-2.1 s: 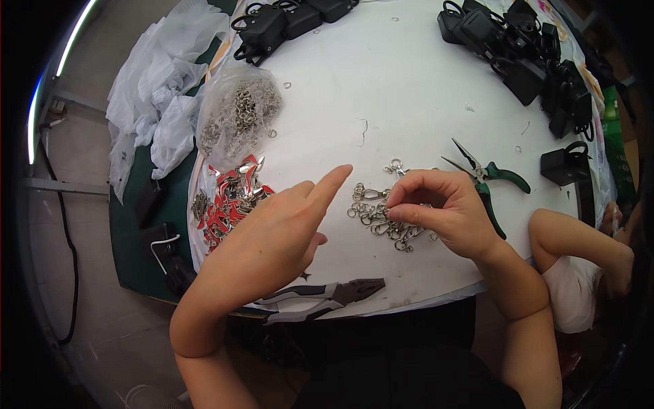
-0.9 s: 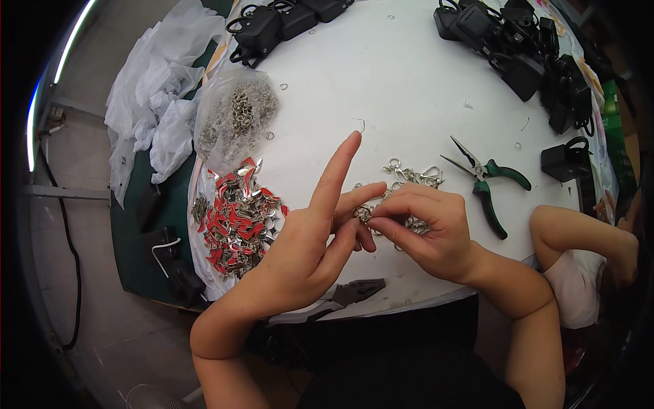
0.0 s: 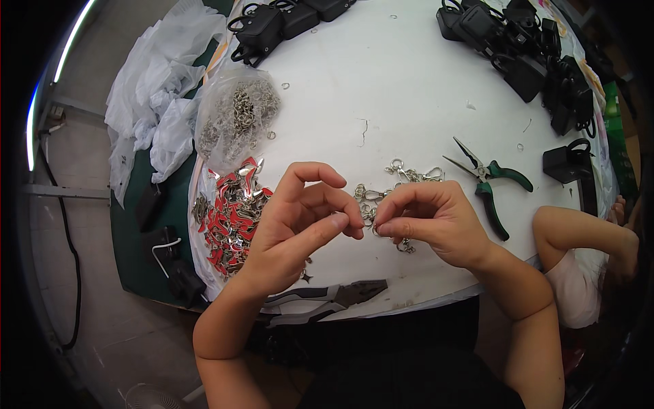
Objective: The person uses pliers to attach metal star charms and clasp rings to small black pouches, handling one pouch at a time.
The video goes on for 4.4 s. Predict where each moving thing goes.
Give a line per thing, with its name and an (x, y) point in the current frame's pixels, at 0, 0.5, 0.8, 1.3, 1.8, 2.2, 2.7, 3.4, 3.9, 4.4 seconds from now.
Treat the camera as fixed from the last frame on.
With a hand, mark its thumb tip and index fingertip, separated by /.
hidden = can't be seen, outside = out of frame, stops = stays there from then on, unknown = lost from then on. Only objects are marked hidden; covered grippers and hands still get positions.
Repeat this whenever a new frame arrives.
small black pouch with handles: (262, 27) (262, 27) (262, 27) (261, 19) (311, 71) (325, 233) (296, 213) (286, 231) (268, 215) (290, 216)
silver clasp with short chain: (374, 226) (379, 249) (374, 239) (414, 202) (430, 176) (376, 231) (378, 216) (382, 212) (371, 219) (392, 208)
left hand: (341, 219)/(335, 180) (357, 266)/(363, 230) (352, 259)/(372, 248) (288, 27)/(248, 16) (335, 135)/(302, 51) (371, 273)/(349, 190) (367, 242)/(337, 189) (370, 253)/(343, 188) (354, 240)/(319, 181) (358, 245)/(326, 185)
right hand: (384, 228)/(378, 222) (383, 255)/(380, 248) (382, 239)/(379, 229) (406, 199)/(419, 192) (437, 176)/(431, 173) (376, 237)/(380, 230) (379, 212)/(376, 203) (382, 219)/(381, 202) (379, 224)/(375, 209) (390, 206)/(392, 197)

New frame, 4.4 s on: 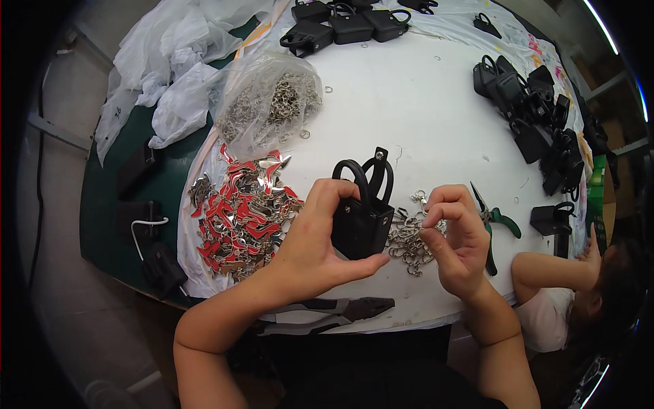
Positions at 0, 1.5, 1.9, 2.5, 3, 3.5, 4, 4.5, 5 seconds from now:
small black pouch with handles: (362, 225) (375, 217) (369, 255) (447, 264) (373, 343) (378, 316) (392, 312) (378, 315) (369, 305)
gray and black combination pliers: (341, 312) (341, 312) (341, 312) (347, 304) (324, 329) (325, 322) (310, 307) (303, 312) (300, 314)
green needle-nose pliers: (485, 216) (485, 216) (485, 216) (485, 216) (485, 216) (485, 216) (489, 213) (440, 320) (433, 322)
silver clasp with short chain: (422, 233) (403, 245) hidden hidden hidden hidden (403, 291) (396, 301) (395, 295)
left hand: (380, 262)/(358, 199) (375, 258)/(380, 218) (383, 285)/(388, 234) (351, 315)/(325, 302) (288, 350)/(270, 341) (286, 346)/(274, 329) (271, 317)/(279, 289) (269, 319)/(268, 288) (256, 317)/(257, 282)
right hand: (419, 231)/(425, 223) (401, 238)/(410, 230) (450, 212)/(436, 212) (512, 226)/(503, 212) (399, 316)/(410, 320) (388, 320)/(402, 315) (484, 235)/(507, 209) (438, 336)/(462, 290) (428, 349)/(447, 303)

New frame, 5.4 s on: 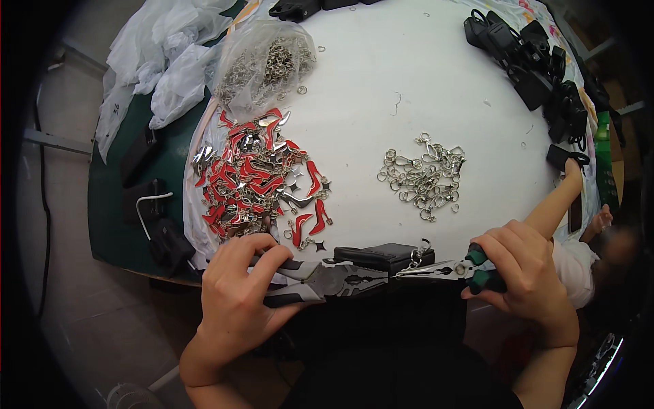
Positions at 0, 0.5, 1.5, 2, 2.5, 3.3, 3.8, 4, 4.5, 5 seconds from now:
small black pouch with handles: (393, 260) (397, 261) (379, 225) (379, 225) (379, 225) (379, 225) (379, 225) (379, 225) (383, 214) (372, 249)
green needle-nose pliers: (463, 270) (465, 266) (503, 161) stops
silver clasp with short chain: (420, 253) (406, 251) hidden hidden hidden hidden hidden hidden hidden hidden
red shoe and star charm: (314, 179) (314, 179) (314, 179) (313, 180) (321, 181) (367, 131) (374, 144) (373, 164) (418, 221) (424, 234)
left hand: (302, 294)/(281, 256) (368, 289)/(340, 228) (274, 158)/(274, 132) (302, 180)/(312, 160) (303, 188)/(308, 176) (361, 137)/(359, 136) (366, 151)/(366, 143) (338, 169)/(326, 146) (385, 255)/(374, 229) (374, 234)/(374, 213)
right hand: (465, 294)/(481, 241) (463, 289)/(477, 237) (387, 186)/(391, 180) (398, 178)/(404, 171) (406, 168)/(404, 165) (390, 182)/(386, 180) (390, 175)/(386, 174) (408, 167)/(405, 165) (418, 220)/(413, 210) (398, 246)/(403, 238)

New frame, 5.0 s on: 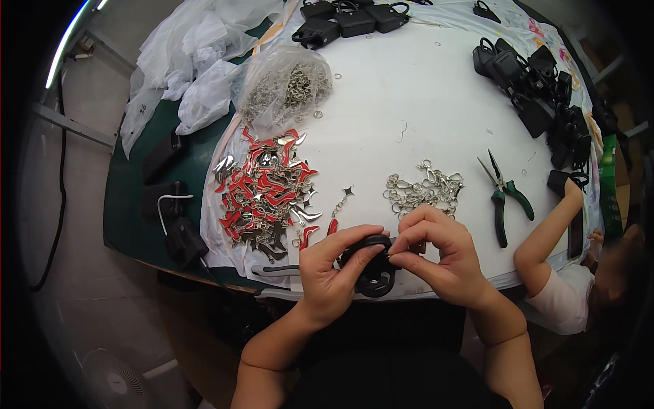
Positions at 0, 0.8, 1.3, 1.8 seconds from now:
left hand: (374, 247)/(375, 228) (381, 253)/(373, 233) (393, 263)/(382, 240) (384, 258)/(380, 239)
right hand: (394, 259)/(399, 252) (386, 248)/(388, 233) (392, 252)/(396, 238) (393, 254)/(393, 240)

